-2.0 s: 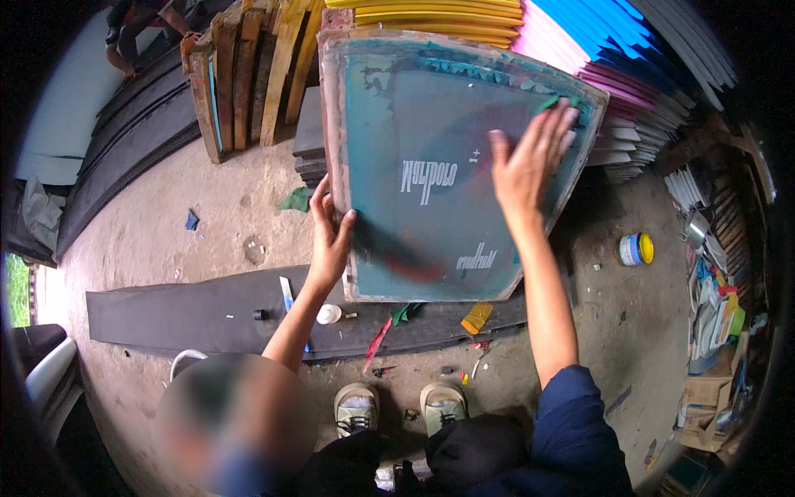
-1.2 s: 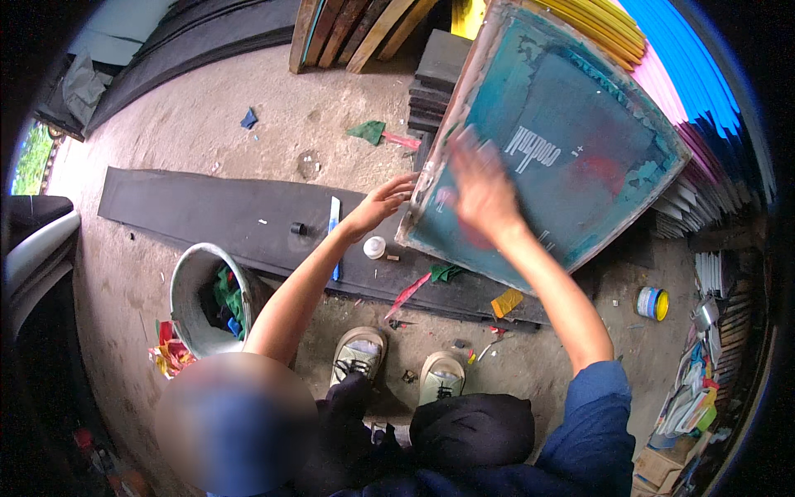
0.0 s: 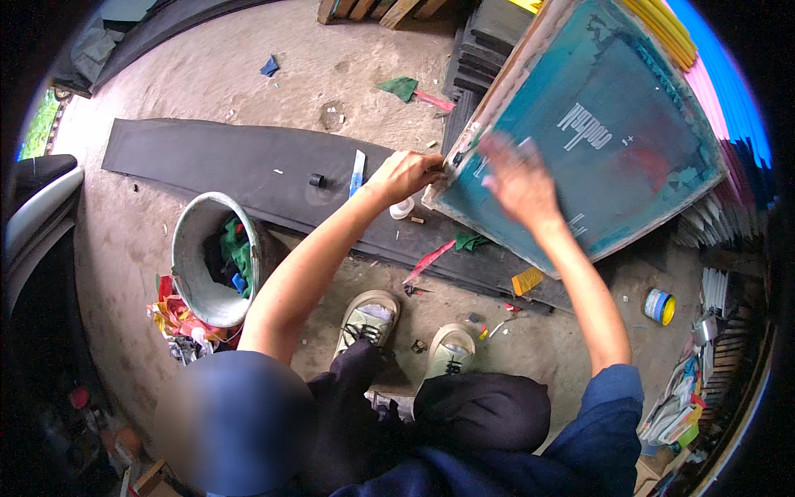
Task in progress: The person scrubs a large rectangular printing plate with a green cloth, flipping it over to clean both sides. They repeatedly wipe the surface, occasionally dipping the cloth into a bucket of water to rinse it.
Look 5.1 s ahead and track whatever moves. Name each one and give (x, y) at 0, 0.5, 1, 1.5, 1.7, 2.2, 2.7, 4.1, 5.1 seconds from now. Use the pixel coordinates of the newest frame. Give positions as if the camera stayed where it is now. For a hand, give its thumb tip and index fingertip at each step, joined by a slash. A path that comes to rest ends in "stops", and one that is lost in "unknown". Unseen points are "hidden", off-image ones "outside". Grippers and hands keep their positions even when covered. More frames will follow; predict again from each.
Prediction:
small dark green rag: hidden hidden (535, 135) (536, 164) (501, 217) (496, 216) (484, 224) (635, 148) (686, 180)
left hand: (442, 178)/(439, 169) (396, 167)/(385, 162) (381, 163)/(378, 159) (445, 175)/(446, 147) (448, 178)/(452, 147) (446, 177)/(450, 145) (445, 178)/(449, 145) (425, 175)/(424, 140) (417, 173)/(420, 140)
right hand: (491, 177)/(490, 137) (484, 192)/(478, 154) (531, 173)/(543, 135) (525, 206)/(530, 170) (510, 238)/(502, 208) (500, 239)/(496, 207) (500, 241)/(490, 212) (577, 164)/(615, 148) (630, 171)/(674, 180)

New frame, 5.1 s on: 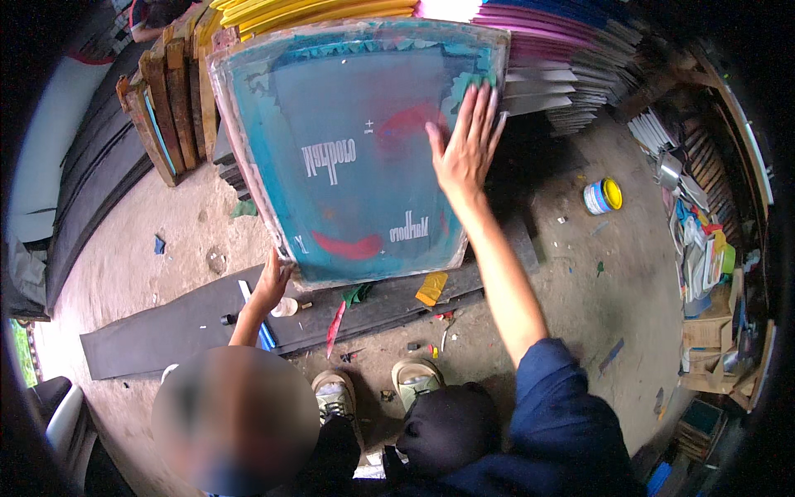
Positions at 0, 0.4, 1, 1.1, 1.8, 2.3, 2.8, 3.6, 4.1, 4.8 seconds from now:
small dark green rag: (478, 87) (467, 150) (451, 221) (452, 209) (387, 243) (307, 109) (349, 235) (298, 200) (249, 271) (212, 470)
left hand: (287, 270)/(273, 243) (289, 269)/(273, 243) (289, 271)/(274, 244) (294, 270)/(279, 244) (291, 270)/(276, 244) (297, 269)/(280, 244) (303, 264)/(288, 236) (228, 288)/(232, 271) (234, 284)/(217, 250) (208, 477)/(203, 479)
right hand: (420, 135)/(467, 99) (424, 184)/(456, 141) (418, 253)/(442, 224) (407, 240)/(440, 212) (381, 267)/(385, 233) (322, 179)/(317, 123) (375, 244)/(346, 220) (308, 196)/(307, 191) (271, 262)/(261, 230) (223, 393)/(218, 387)

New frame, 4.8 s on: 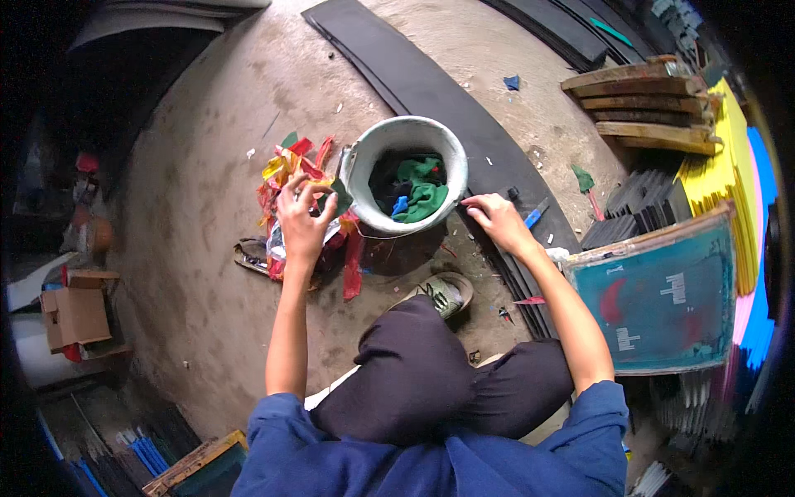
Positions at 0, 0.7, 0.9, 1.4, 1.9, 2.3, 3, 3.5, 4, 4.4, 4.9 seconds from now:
larger green cloth piece: (425, 199) (434, 172) (484, 156) (501, 175) (583, 195) (599, 212) (587, 256) (579, 243) (572, 213) (544, 176) (546, 191)
blue utility knife: (535, 216) (535, 216) (535, 216) (514, 230) (631, 221) (672, 268) (650, 273) (646, 267) (627, 242) (606, 220) (586, 210)
left hand: (333, 196)/(323, 189) (440, 185)/(428, 155) (474, 170)/(470, 154) (501, 180)/(496, 171) (591, 193)/(592, 183) (589, 211)/(597, 191) (606, 246)/(602, 220) (597, 242)/(612, 235) (586, 197)/(599, 194) (564, 160)/(585, 152) (563, 173)/(585, 167)
right hand: (469, 208)/(467, 199) (450, 162)/(453, 154) (525, 129)/(524, 132) (515, 218)/(538, 216) (630, 177)/(625, 178) (653, 232)/(667, 243) (634, 238)/(647, 251) (627, 232)/(638, 244) (618, 236)/(628, 221) (596, 229)/(609, 219) (583, 229)/(594, 214)

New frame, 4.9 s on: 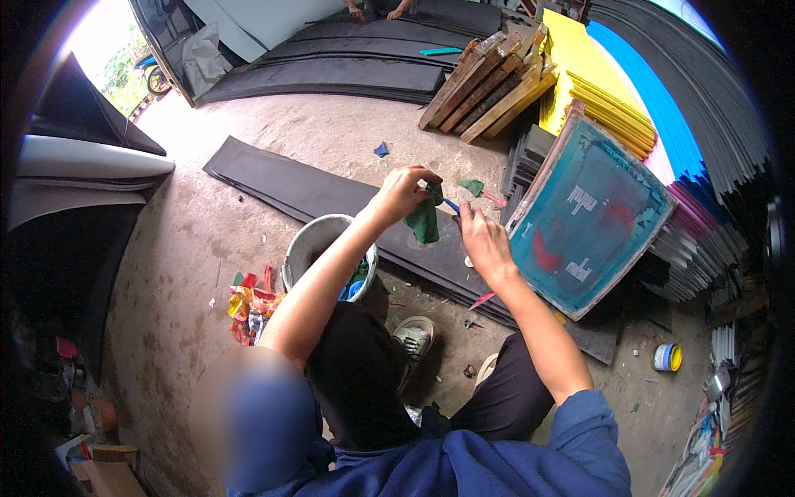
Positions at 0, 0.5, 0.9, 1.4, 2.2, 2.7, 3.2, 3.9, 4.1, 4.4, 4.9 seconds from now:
larger green cloth piece: (425, 215) (425, 225) (413, 214) (470, 237) (473, 221) (435, 199) (427, 211) (373, 164) (353, 210) (378, 217) (452, 255)
blue utility knife: (455, 207) (443, 213) (445, 222) (500, 188) (525, 182) (483, 204) (452, 219) (470, 250) (465, 230) (449, 243) (442, 241)
left hand: (426, 196)/(438, 181) (423, 195)/(438, 190) (413, 188)/(424, 175) (456, 227)/(475, 209) (474, 207)/(474, 194) (432, 198)/(453, 174) (425, 201)/(442, 180) (362, 164)/(379, 140) (345, 201)/(357, 182) (382, 239)/(376, 222) (453, 262)/(453, 248)
right hand: (467, 222)/(468, 206) (450, 224)/(457, 221) (455, 235)/(462, 225) (479, 212)/(485, 194) (493, 195)/(509, 183) (481, 208)/(490, 200) (460, 226)/(465, 220) (468, 254)/(477, 250) (457, 234)/(467, 234) (445, 243)/(456, 237) (471, 238)/(466, 229)

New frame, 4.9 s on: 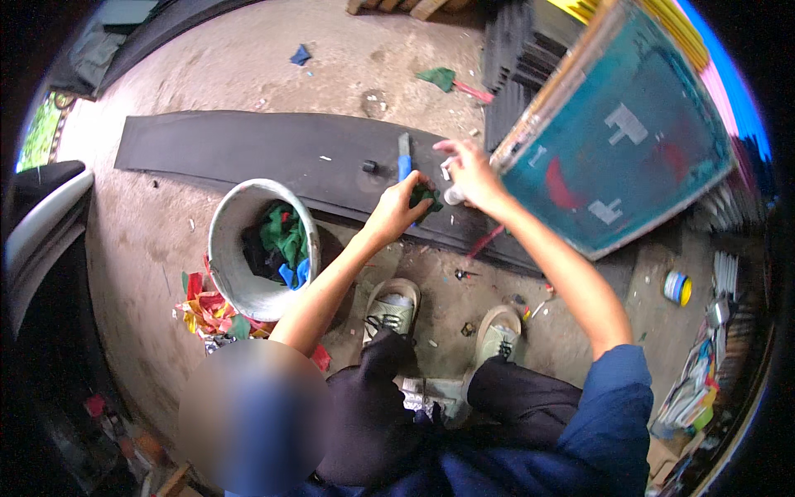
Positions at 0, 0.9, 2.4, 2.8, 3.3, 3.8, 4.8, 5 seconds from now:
larger green cloth piece: (425, 199) (443, 216) stops
small green cloth scrap: (520, 227) (524, 222) (542, 235) (524, 225) (523, 211) (517, 208) (511, 208) (515, 198)
small white plastic bottle: (453, 195) (453, 195) (453, 195) (453, 195) (453, 195) (482, 198) (483, 197) (457, 173)
left hand: (428, 204)/(424, 183) (433, 215)/(426, 204) (521, 228)/(520, 209) (505, 218)/(504, 219) (453, 205)/(446, 182) (480, 215)/(479, 191) (474, 209)/(474, 186) (468, 191)/(465, 167)
right hand: (449, 163)/(440, 149) (510, 223)/(516, 217) (540, 234)/(542, 226) (542, 245)/(550, 236) (515, 211)/(517, 204) (510, 198)/(507, 193) (513, 198)/(505, 192) (520, 191)/(511, 186)

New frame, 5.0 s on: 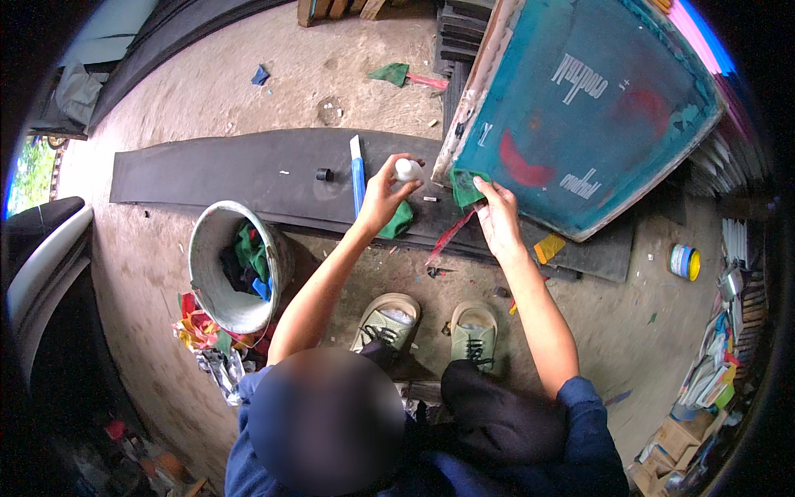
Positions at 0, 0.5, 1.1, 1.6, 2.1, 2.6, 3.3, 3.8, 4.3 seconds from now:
small green cloth scrap: (468, 188) (613, 108) (626, 99) (631, 97) (621, 92) (631, 99) (601, 93) (578, 90) (568, 27)
small white plastic bottle: (406, 170) (423, 183) stops
left hand: (423, 187)/(417, 162) (428, 156)/(415, 121) (475, 116)/(459, 67) (471, 115)/(455, 67) (467, 116)/(449, 69) (467, 115)/(449, 68) (465, 114)/(445, 68) (478, 116)/(462, 68) (478, 116)/(460, 71)
right hand: (479, 179)/(471, 175) (623, 116)/(618, 107) (565, 115)/(580, 70) (597, 114)/(617, 80) (609, 114)/(614, 77) (607, 115)/(615, 82) (584, 108)/(584, 75) (557, 113)/(554, 74) (562, 84)/(549, 46)

